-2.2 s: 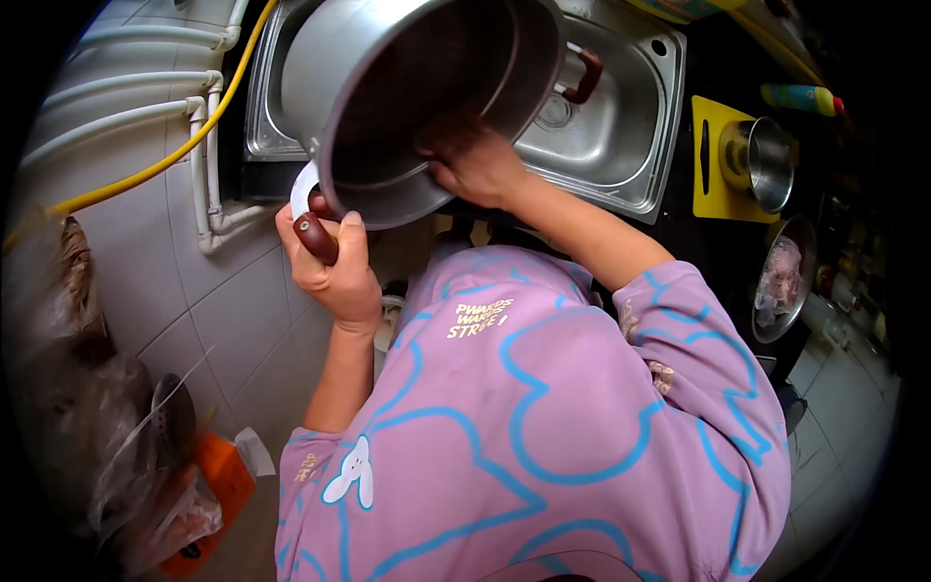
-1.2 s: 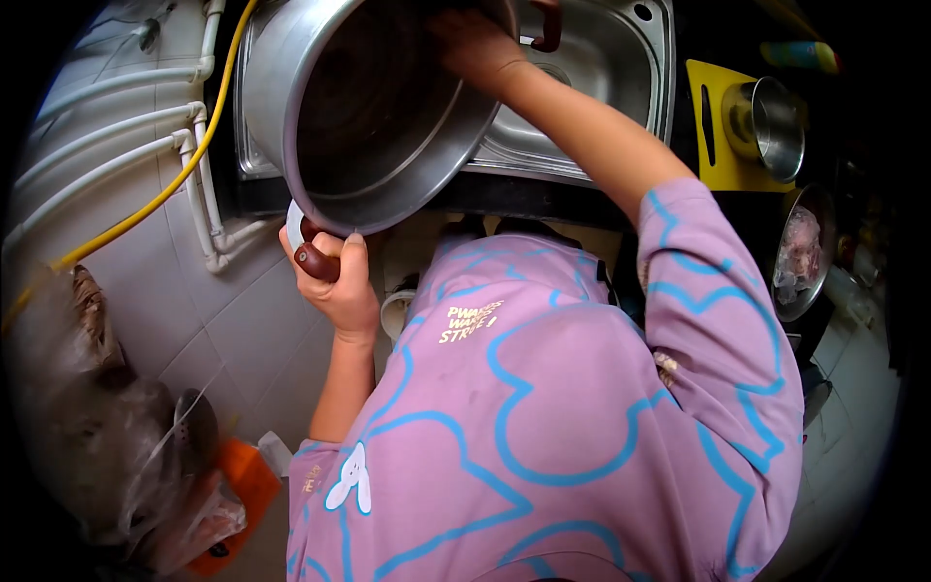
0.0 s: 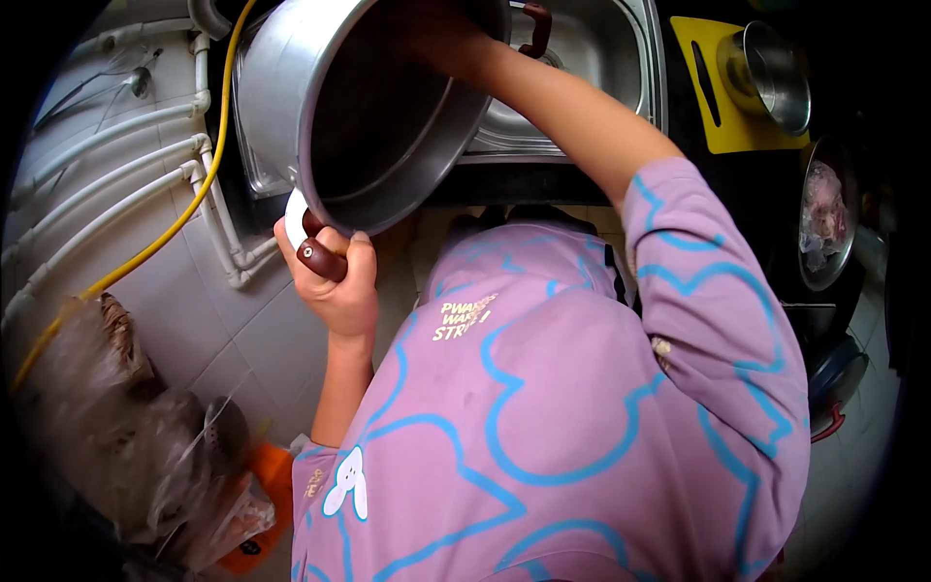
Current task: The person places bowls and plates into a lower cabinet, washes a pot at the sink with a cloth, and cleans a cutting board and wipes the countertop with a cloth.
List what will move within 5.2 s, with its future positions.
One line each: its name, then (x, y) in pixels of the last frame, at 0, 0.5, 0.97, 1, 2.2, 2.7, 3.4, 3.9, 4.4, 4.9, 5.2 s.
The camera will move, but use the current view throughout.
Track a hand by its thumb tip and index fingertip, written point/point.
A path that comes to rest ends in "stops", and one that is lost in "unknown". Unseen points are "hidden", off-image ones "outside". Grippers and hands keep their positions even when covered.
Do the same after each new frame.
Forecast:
large metal pot with red handles: (375, 99) (406, 87) (421, 65) (423, 62) (458, 45) (478, 29) (614, 13) (626, 15) (772, 136) (709, 108) (726, 23)
round pink scrubbing sponge: hidden hidden hidden hidden hidden hidden hidden (745, 132) (830, 114) (796, 116) (765, 119)
left hand: (360, 239)/(345, 265) (392, 233)/(379, 264) (353, 205)/(329, 203) (356, 205)/(332, 204) (395, 189)/(374, 167) (345, 156)/(314, 204) (568, 214)/(643, 134) (562, 178)/(568, 180) (675, 193)/(670, 139) outside/(632, 17) unknown
right hand: (396, 47)/(381, 36) (523, 84)/(511, 76) (423, 190)/(411, 172) (404, 193)/(389, 176) (387, 149)/(374, 139) (597, 63)/(594, 91) (734, 107)/(733, 113) (764, 107)/(759, 99) unknown

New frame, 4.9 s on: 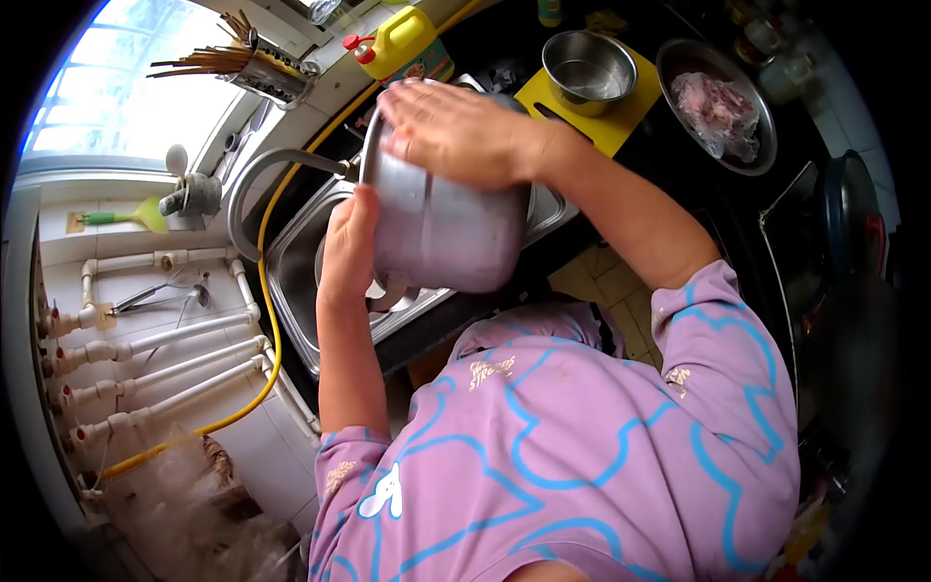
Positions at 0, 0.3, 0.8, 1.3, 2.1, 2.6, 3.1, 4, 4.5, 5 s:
large metal pot with red handles: (448, 204) (438, 148) (445, 114) (386, 131) (477, 151) (726, 432) (709, 459) (582, 501) (566, 492) (584, 483)
round pink scrubbing sponge: (512, 135) (489, 168) (449, 227) (515, 151) (620, 267) (715, 421) (661, 483) (565, 478) (547, 470) (559, 478)
left hand: (366, 183)/(400, 196) (328, 153)/(374, 134) (324, 180)/(359, 149) (324, 227)/(348, 194) (372, 240)/(368, 225) (600, 443)/(607, 425) (664, 465)/(664, 464) (628, 414)/(625, 409) (631, 427)/(627, 421) (646, 437)/(643, 435)
right hand: (395, 144)/(390, 99) (398, 228)/(367, 176) (459, 270)/(444, 226) (511, 168)/(510, 128) (640, 262)/(633, 266) (736, 407)/(715, 419) (675, 469)/(668, 475) (563, 482)/(568, 483) (544, 475)/(549, 473) (552, 489)/(550, 490)

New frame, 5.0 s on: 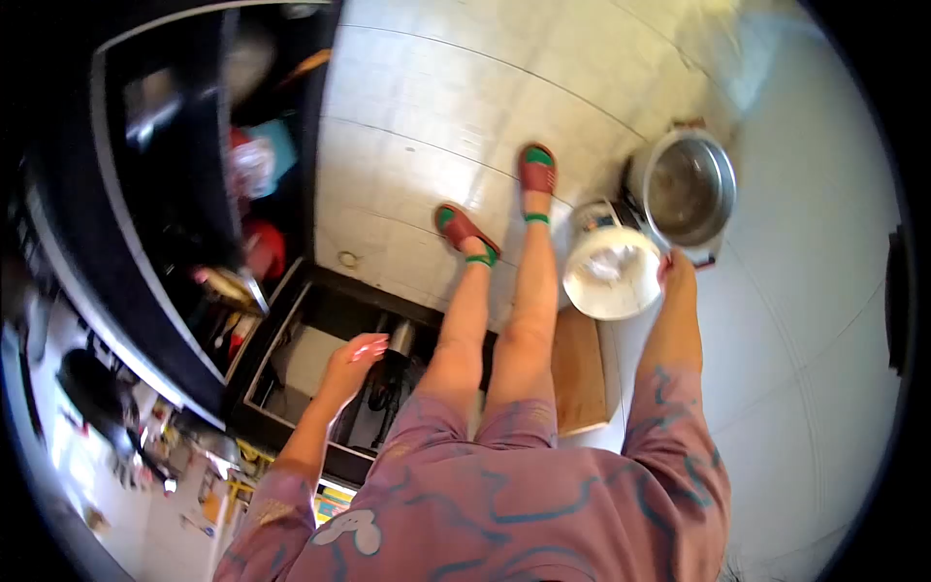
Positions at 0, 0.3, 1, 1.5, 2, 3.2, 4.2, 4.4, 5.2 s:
round pink scrubbing sponge: (665, 268) (669, 348) (138, 354) (118, 347) (107, 343) (206, 441) (202, 436) (203, 440) (212, 440)
small steel bowl: (264, 453) (264, 453) (264, 453) (264, 453) (264, 453) (263, 462) (204, 419) stops
small piece of ginger: hidden hidden hidden hidden hidden (250, 448) (250, 448) (250, 448) (230, 463)
left hand: (398, 348)/(409, 335) (344, 396)/(357, 364) (371, 463)/(377, 454) (322, 455)/(324, 446) (233, 440)/(236, 429) (258, 490)/(267, 482) (215, 450)/(217, 444) (232, 453)/(235, 456) (234, 467)/(235, 469)
right hand: (687, 279)/(687, 289) (670, 315)/(676, 328) (124, 353)/(124, 333) (81, 293)/(66, 264) (110, 349)/(107, 340) (200, 444)/(203, 432) (196, 439)/(198, 424) (197, 443)/(199, 429) (205, 443)/(208, 430)

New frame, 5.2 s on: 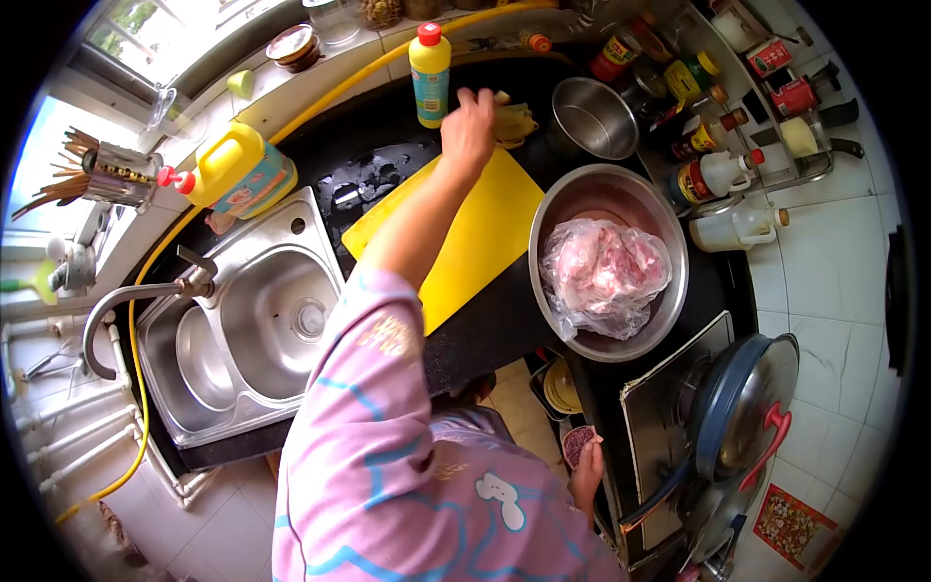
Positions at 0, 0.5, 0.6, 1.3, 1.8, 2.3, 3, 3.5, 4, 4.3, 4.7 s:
round pink scrubbing sponge: (579, 445) (572, 437) (570, 437) (561, 441) (560, 456) (460, 431) (241, 416) (218, 412) stops
yellow cutting board: (454, 233) (454, 233) (454, 233) (439, 231) (425, 236) (282, 371) (213, 380) (231, 382) (226, 390) (229, 397) (226, 399)
yellow cloth: (514, 124) (514, 124) (514, 124) (514, 124) (514, 124) (514, 124) (514, 124) (492, 119) (507, 118) (510, 140) (390, 183)
small piece of ginger: (499, 99) (273, 34) (279, 43) (279, 43) (279, 43) hidden hidden hidden hidden hidden hidden
left hand: (487, 112)/(483, 103) (279, 36)/(244, 48) (292, 54)/(267, 59) (386, 295)/(369, 295) (367, 302)/(360, 303) (215, 427)/(214, 425) (178, 433)/(169, 426) (214, 459)/(202, 448) (211, 463)/(198, 453) (213, 469)/(199, 459) (217, 470)/(204, 463)
right hand: (591, 444)/(587, 432) (584, 435)/(580, 421) (582, 435)/(578, 421) (573, 441)/(569, 423) (572, 454)/(567, 436) (474, 423)/(462, 408) (245, 405)/(243, 380) (460, 124)/(478, 108) (465, 93)/(495, 95) (443, 136)/(464, 112) (358, 207)/(347, 183)

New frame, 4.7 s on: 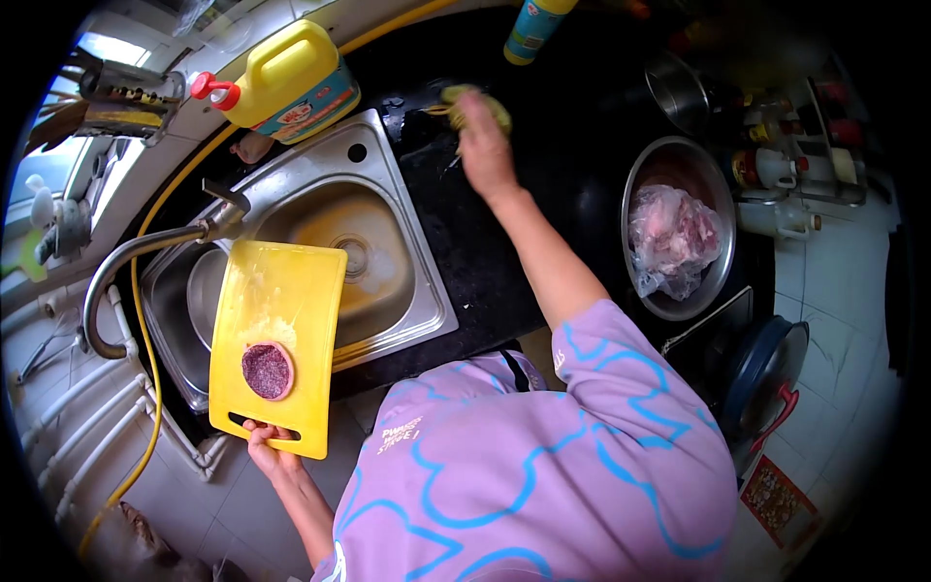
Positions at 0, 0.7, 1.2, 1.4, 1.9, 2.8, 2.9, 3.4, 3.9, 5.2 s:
round pink scrubbing sponge: (268, 370) (269, 391) (270, 376) (269, 380) (271, 387) (265, 372) (266, 372) (264, 367) (257, 395) (224, 440)
yellow cutting board: (276, 345) (277, 363) (279, 354) (277, 358) (279, 362) (277, 352) (278, 352) (276, 346) (265, 366) (224, 424)
yellow cloth: (474, 111) (451, 89) (413, 190) (497, 166) (450, 97) (571, 268) (561, 284) (385, 231) (537, 196) (507, 207)
left hand: (270, 431)/(253, 424) (277, 445)/(260, 439) (276, 436)/(257, 427) (275, 440)/(257, 431) (281, 445)/(264, 438) (267, 430)/(251, 419) (268, 431)/(251, 420) (268, 428)/(253, 420) (270, 451)/(254, 444) (249, 484)/(234, 481)
right hand: (467, 130)/(462, 102) (412, 134)/(406, 104) (435, 204)/(418, 178) (507, 178)/(507, 146) (386, 107)/(388, 77) (544, 302)/(573, 275) (515, 308)/(549, 281) (426, 261)/(405, 248) (496, 226)/(510, 197) (280, 383)/(267, 375)

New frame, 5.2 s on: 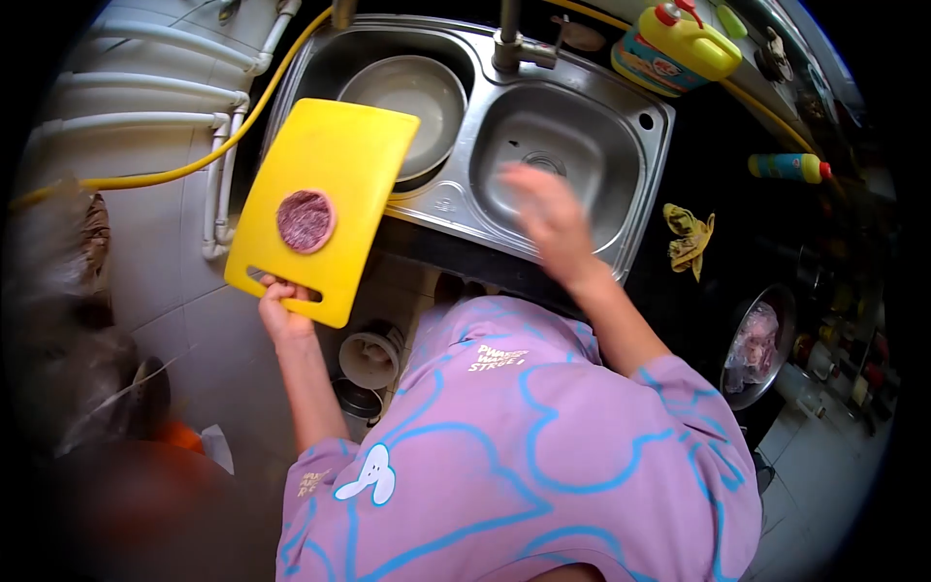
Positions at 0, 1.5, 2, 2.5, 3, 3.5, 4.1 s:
round pink scrubbing sponge: (305, 221) hidden hidden hidden (441, 67) (412, 92) (367, 72)
yellow cutting board: (321, 205) (316, 109) (309, 100) (319, 87) (358, 67) (324, 97) (317, 93)
left hand: (288, 289)/(270, 274) (260, 106)/(276, 92) (259, 89)/(280, 79) (275, 69)/(302, 58) (302, 78)/(323, 62) (270, 93)/(261, 79) (273, 88)/(285, 74)
right hand: (526, 198)/(519, 180) (325, 79)/(320, 75) (354, 82)/(353, 80) (378, 146)/(377, 147) (445, 66)/(444, 67) (405, 89)/(408, 90) (374, 73)/(370, 66)

